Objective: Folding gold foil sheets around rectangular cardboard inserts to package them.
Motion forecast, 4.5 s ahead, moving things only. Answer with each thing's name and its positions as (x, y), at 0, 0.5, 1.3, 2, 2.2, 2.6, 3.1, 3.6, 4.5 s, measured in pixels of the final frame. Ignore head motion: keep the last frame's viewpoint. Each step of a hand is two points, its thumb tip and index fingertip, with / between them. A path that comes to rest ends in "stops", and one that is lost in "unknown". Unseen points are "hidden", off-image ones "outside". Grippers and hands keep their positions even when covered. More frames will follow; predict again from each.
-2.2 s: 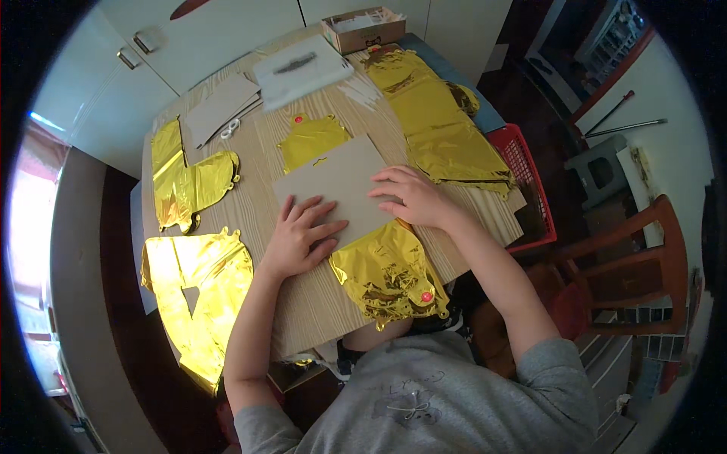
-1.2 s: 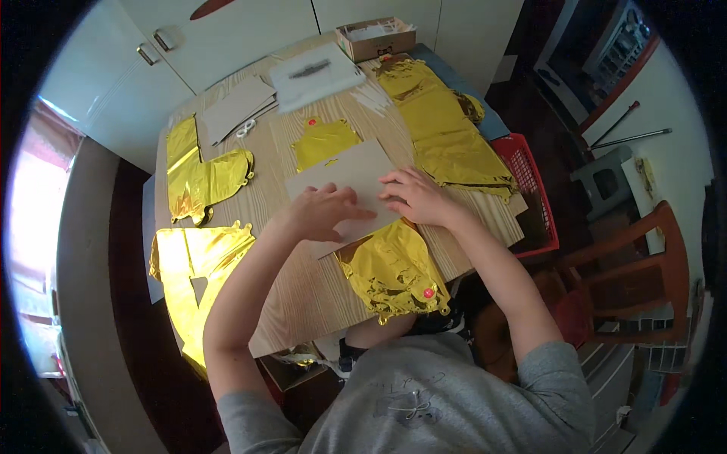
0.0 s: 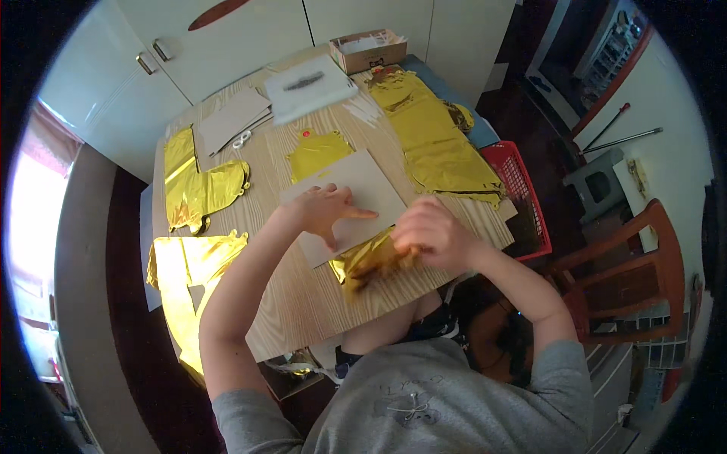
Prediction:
cardboard insert with grey back and printed front: (349, 202) (349, 202) (339, 206) (340, 226) (344, 248) (344, 255) stops
gold foil balloon with red stickers: (370, 252) (344, 200) (336, 201) (338, 218) (344, 239) (347, 245) stops
left hand: (328, 249)/(372, 215) (337, 220)/(350, 193) (319, 237)/(327, 208) (329, 286)/(317, 250) (340, 305)/(323, 275) (338, 302)/(319, 288) (331, 298)/(319, 298) (407, 336)/(381, 293) (405, 345)/(388, 288)
right hand: (408, 252)/(404, 244) (382, 203)/(377, 177) (382, 224)/(376, 179) (381, 238)/(378, 204) (391, 269)/(389, 234) (389, 288)/(401, 236) (395, 277)/(401, 237) (399, 268)/(400, 236) (395, 290)/(401, 235)

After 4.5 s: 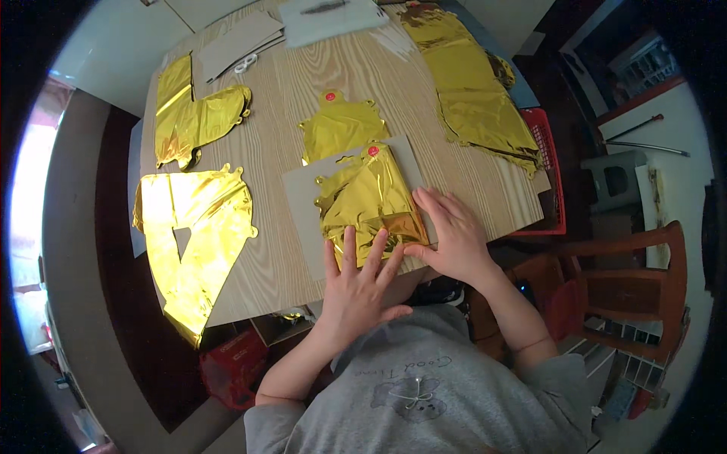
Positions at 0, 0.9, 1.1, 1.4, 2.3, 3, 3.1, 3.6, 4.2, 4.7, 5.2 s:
cardboard insert with grey back and printed front: (356, 203) (356, 203) (356, 203) (360, 202) (409, 120) (450, 117) stops
gold foil balloon with red stickers: (358, 190) (358, 187) (359, 186) (360, 185) hidden (362, 174) (362, 174) (362, 174) (364, 174) (367, 176) (370, 179)
right hand: (407, 249)/(424, 187) (417, 225)/(417, 189) (407, 221)/(411, 182) (396, 183)/(412, 143) (471, 83)/(468, 76) (498, 118)/(505, 104) (449, 145)/(455, 128) (403, 185)/(409, 150) (403, 183)/(404, 155) (332, 171)/(339, 163) (319, 163)/(326, 160)

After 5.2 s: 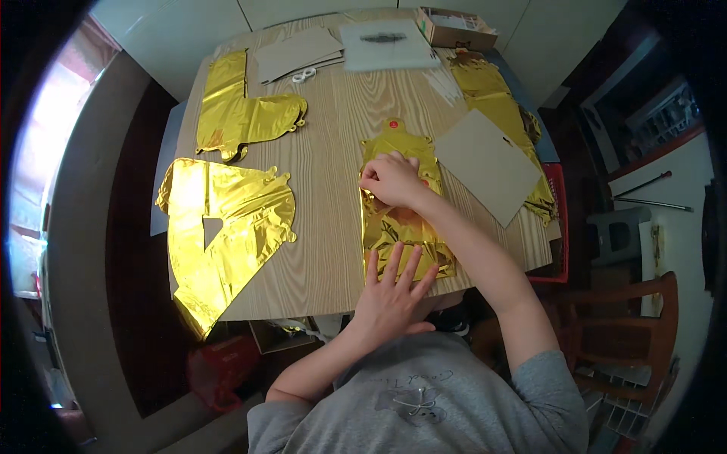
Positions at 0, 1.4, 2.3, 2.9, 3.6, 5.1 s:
gold foil balloon with red stickers: (404, 208) (404, 209) (409, 202) (418, 200) stops
left hand: (431, 328)/(437, 264) (430, 327)/(436, 265) (427, 326)/(432, 266) (427, 324)/(420, 258) (416, 317)/(413, 257) (411, 298)/(398, 244)
right hand: (360, 185)/(367, 183) (359, 207)/(365, 159) (430, 259)/(427, 240) (436, 269)/(438, 245) (438, 269)/(440, 244) (450, 199)/(469, 158)

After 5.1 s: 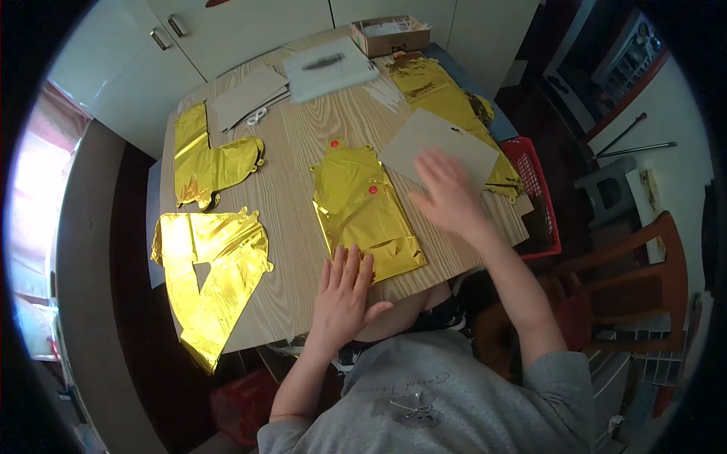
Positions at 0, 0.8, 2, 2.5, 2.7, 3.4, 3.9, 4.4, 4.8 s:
cardboard insert with grey back and printed front: (441, 153) (438, 157) (367, 267) (364, 272) (367, 273) (374, 261) (374, 254) stops
gold foil balloon with red stickers: (362, 213) (362, 213) (362, 213) (362, 213) (362, 213) (357, 198) (353, 194) stops
left hand: (390, 303)/(366, 254) (359, 276)/(342, 235) (268, 261)/(261, 233) (369, 294)/(362, 259) (370, 293)/(362, 257) (387, 283)/(376, 242) (398, 279)/(379, 234) (400, 279)/(384, 236) unknown
right hand: (410, 202)/(420, 157) (457, 164)/(487, 128) (406, 300)/(386, 286) (392, 321)/(380, 298) (387, 246)/(386, 222) (382, 195)/(385, 172) (384, 194)/(385, 174) (367, 160)/(373, 136) (369, 166)/(371, 162)

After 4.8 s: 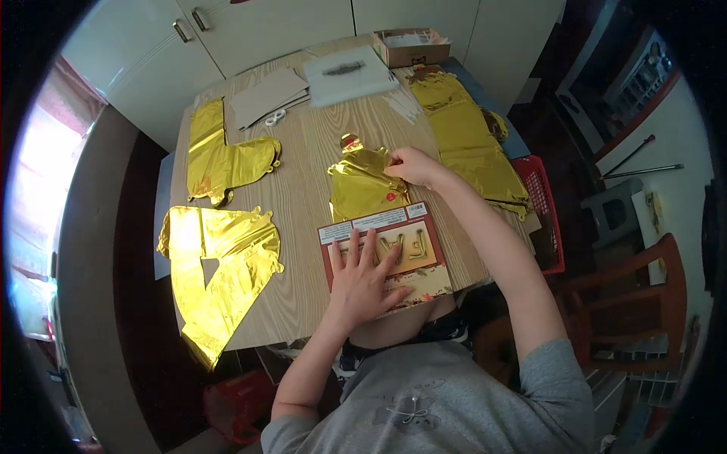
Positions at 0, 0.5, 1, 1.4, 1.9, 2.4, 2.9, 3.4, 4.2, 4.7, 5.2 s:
gold foil balloon with red stickers: (370, 196) (369, 192) (369, 193) (369, 192) (370, 192) (368, 190) (380, 237) (381, 236) (386, 235) (380, 233) (380, 232)
right hand: (385, 175)/(386, 171) (390, 195)/(385, 179) (393, 197)/(395, 185) (395, 202)/(402, 187) (398, 202)/(402, 186) (388, 198)/(391, 187) (413, 239)/(398, 232) (411, 240)/(398, 234) (411, 242)/(399, 234) (400, 228)/(392, 205) (394, 244)/(391, 215)

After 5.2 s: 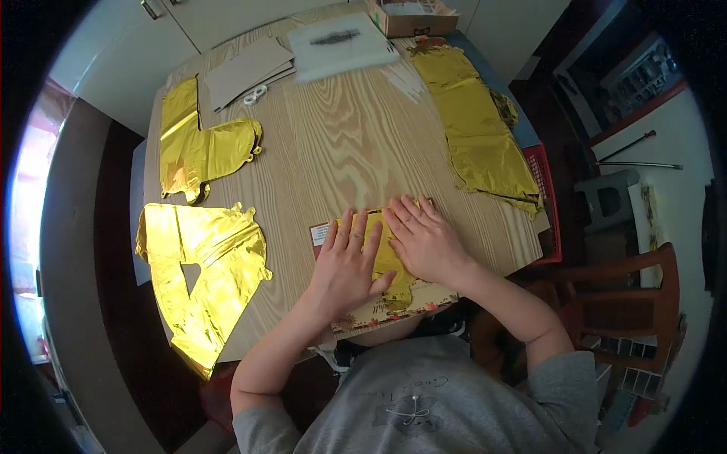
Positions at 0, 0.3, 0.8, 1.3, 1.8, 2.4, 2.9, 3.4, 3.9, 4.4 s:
left hand: (391, 271)/(373, 221) (368, 272)/(339, 219) (388, 257)/(385, 206) (384, 253)/(387, 210) (383, 248)/(388, 209) stops
right hand: (392, 242)/(389, 210) (390, 243)/(386, 212) (390, 244)/(388, 212) (411, 250)/(413, 210) (408, 293)/(395, 248) (414, 283)/(397, 265) (393, 275)/(383, 268) (404, 271)/(388, 276) (406, 271)/(388, 275) (411, 256)/(394, 252)

